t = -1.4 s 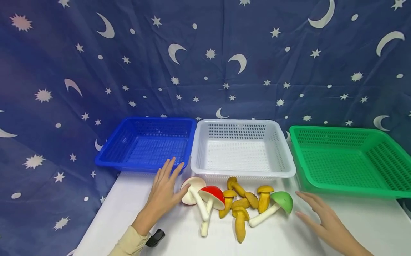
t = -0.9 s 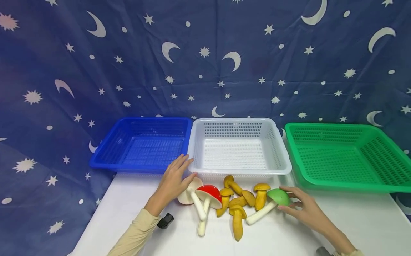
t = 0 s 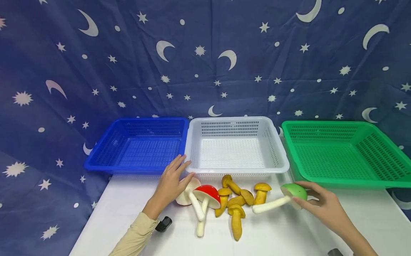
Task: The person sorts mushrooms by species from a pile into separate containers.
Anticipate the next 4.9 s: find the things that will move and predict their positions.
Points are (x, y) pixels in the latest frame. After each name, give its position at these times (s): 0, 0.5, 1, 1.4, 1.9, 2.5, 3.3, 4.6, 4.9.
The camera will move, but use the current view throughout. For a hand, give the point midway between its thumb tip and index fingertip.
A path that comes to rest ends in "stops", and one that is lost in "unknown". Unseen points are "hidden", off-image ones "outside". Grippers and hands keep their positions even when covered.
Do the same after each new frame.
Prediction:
green-capped mushroom with white stem: (286, 198) (303, 189) (321, 174) (331, 165) (337, 163) (336, 165) (331, 171) (328, 175) (328, 175)
right hand: (294, 190) (313, 180) (334, 164) (344, 156) (349, 154) (347, 157) (337, 161) (314, 160) (293, 174)

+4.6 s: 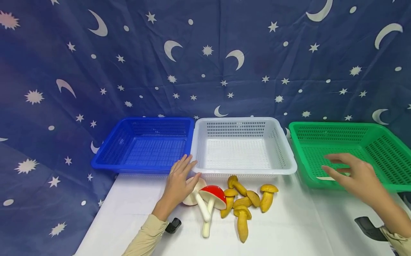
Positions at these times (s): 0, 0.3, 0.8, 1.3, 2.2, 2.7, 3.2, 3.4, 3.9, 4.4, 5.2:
yellow mushroom: (268, 197) (268, 197) (268, 197) (268, 197) (271, 197) (279, 193) (282, 181) (282, 177) (280, 166) (276, 158) (268, 151)
right hand: (323, 162) (302, 176) (284, 189) (270, 194) (272, 193) (280, 188) (284, 177) (285, 173) (283, 162) (279, 153) (270, 147)

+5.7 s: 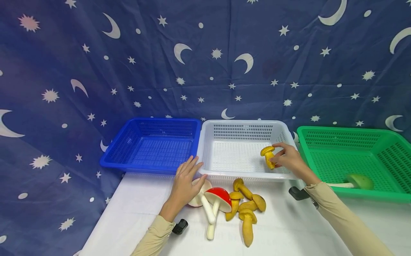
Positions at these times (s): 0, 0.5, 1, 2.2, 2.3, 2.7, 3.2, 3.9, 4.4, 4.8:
right hand: (271, 152) (266, 156) (269, 157) (267, 168) (267, 171) (265, 182) (260, 196) (256, 203) (256, 202) (259, 199)

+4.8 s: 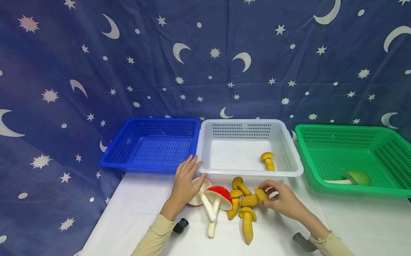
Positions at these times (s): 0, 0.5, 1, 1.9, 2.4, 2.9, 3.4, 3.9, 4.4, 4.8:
yellow mushroom: (254, 199) (256, 195) (257, 186) (256, 165) (254, 160) (253, 159) (250, 160) (248, 164) (247, 167) (247, 167)
right hand: (259, 196) (261, 192) (263, 183) (263, 163) (260, 158) (259, 156) (254, 156) (252, 160) (253, 160) (255, 156)

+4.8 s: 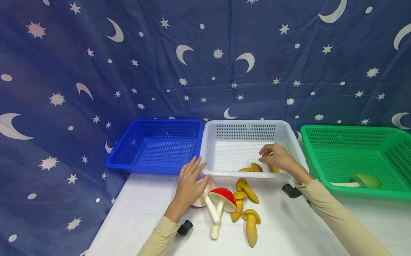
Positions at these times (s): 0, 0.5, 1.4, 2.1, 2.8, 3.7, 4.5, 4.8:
yellow mushroom: (246, 188) (246, 188) (246, 188) (246, 188) (245, 188) (246, 190) (246, 177) (247, 169)
right hand: (259, 158) (259, 160) (257, 179) (252, 191) (247, 192) (248, 195) (248, 184) (249, 176)

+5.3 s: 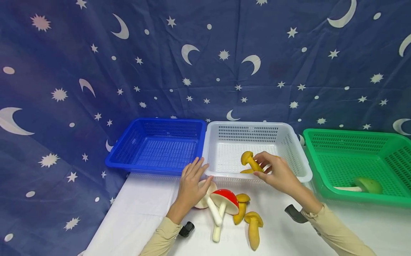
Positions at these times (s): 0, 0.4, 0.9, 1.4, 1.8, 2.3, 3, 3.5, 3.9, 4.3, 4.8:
yellow mushroom: (251, 161) (249, 157) (246, 155) (241, 155) (239, 158) (238, 163) stops
left hand: (209, 171) (210, 171) (210, 171) (210, 171) (210, 171) (210, 171) (210, 171) (207, 172) (214, 187) (238, 216) (255, 231)
right hand: (253, 168) (250, 163) (246, 160) (242, 159) (240, 161) (239, 164) (244, 161) (259, 161) (283, 164) (297, 171) (301, 170)

